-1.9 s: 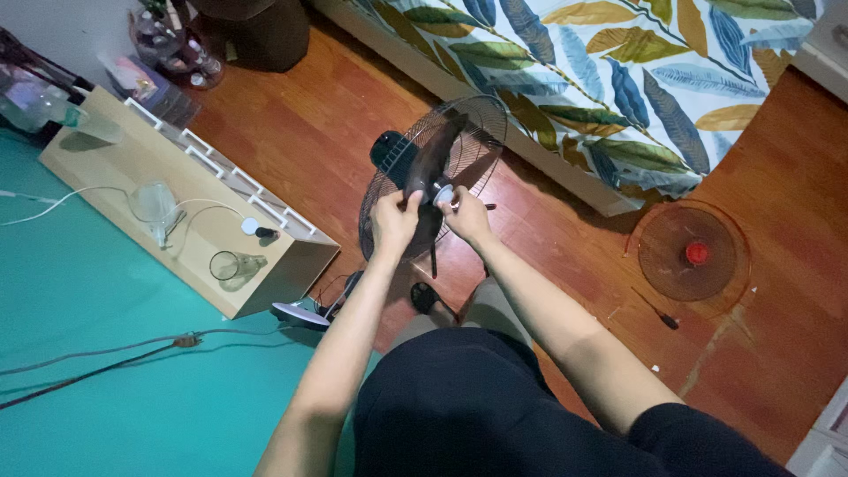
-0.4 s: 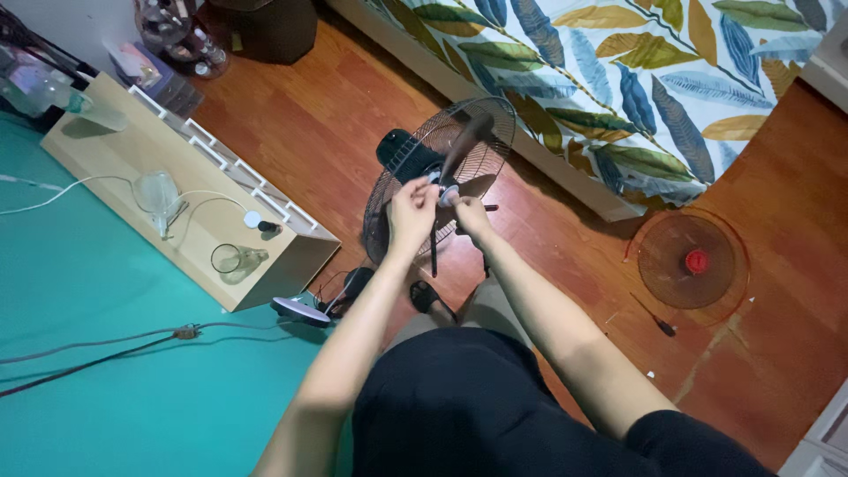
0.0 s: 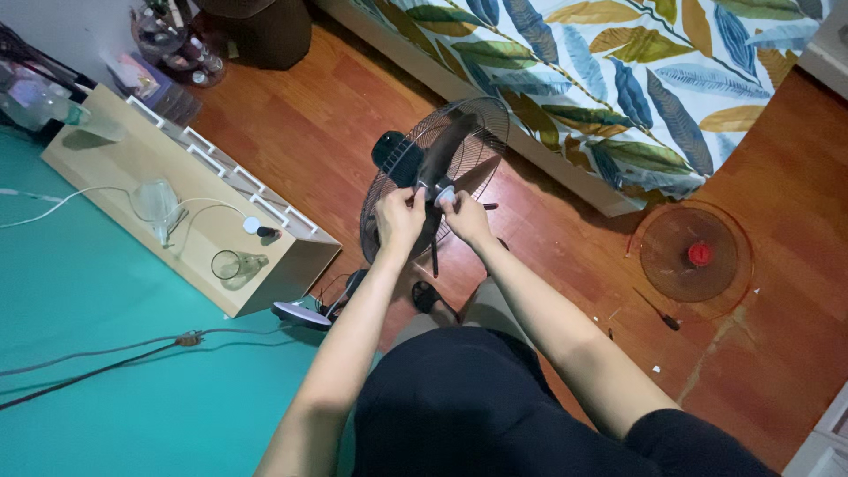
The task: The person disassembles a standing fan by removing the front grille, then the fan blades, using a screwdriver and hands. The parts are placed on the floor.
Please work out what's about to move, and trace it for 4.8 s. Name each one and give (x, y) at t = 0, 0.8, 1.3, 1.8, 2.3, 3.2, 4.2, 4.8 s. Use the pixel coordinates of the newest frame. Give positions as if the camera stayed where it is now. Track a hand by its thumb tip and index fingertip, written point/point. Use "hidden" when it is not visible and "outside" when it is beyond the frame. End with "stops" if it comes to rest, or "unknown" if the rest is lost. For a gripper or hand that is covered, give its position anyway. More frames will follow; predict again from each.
left hand: (424, 188)/(418, 192) (410, 224)/(413, 228) (425, 212)/(414, 204) (416, 200)/(412, 212) (406, 220)/(409, 226) (428, 193)/(420, 191) (412, 208)/(410, 213) (409, 208)/(408, 215)
right hand: (443, 200)/(454, 205) (457, 192)/(449, 210) (452, 190)/(448, 212) (445, 204)/(457, 190) (448, 199)/(458, 196) (446, 206)/(457, 195) (460, 192)/(457, 198) (445, 196)/(448, 200)

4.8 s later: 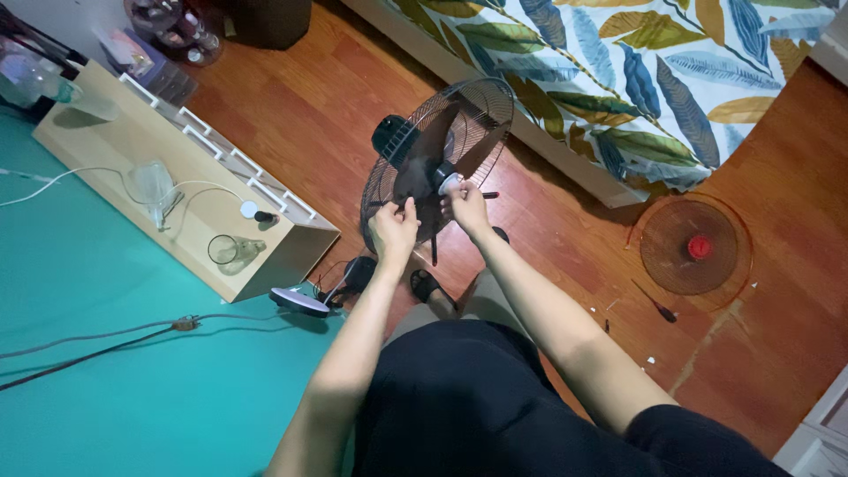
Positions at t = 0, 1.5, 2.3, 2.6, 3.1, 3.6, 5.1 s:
pale gray blade cap nut: (452, 184) (454, 183) (458, 185) (473, 193) (620, 263) (796, 389) (659, 336)
left hand: (412, 198)/(411, 205) (414, 199)/(412, 207) (415, 201)/(412, 210) (449, 231)/(447, 246) (570, 263)/(567, 266) (784, 368)/(770, 368) (641, 316)/(638, 314)
right hand: (449, 185)/(452, 189) (451, 189)/(459, 182) (467, 186)/(455, 193) (485, 193)/(467, 197) (636, 273)/(622, 269) (813, 408)/(803, 394) (659, 337)/(668, 342)

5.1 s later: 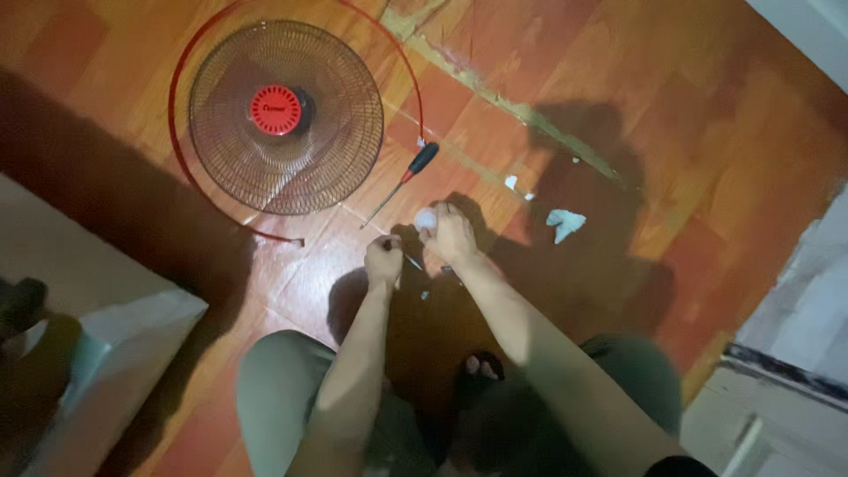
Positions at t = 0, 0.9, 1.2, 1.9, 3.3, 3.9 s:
left hand: (396, 240)/(396, 240) (403, 223)/(402, 226) (403, 233)/(409, 238) outside outside outside
right hand: (425, 231)/(434, 209) (452, 209)/(459, 204) (446, 230)/(446, 228) outside outside outside

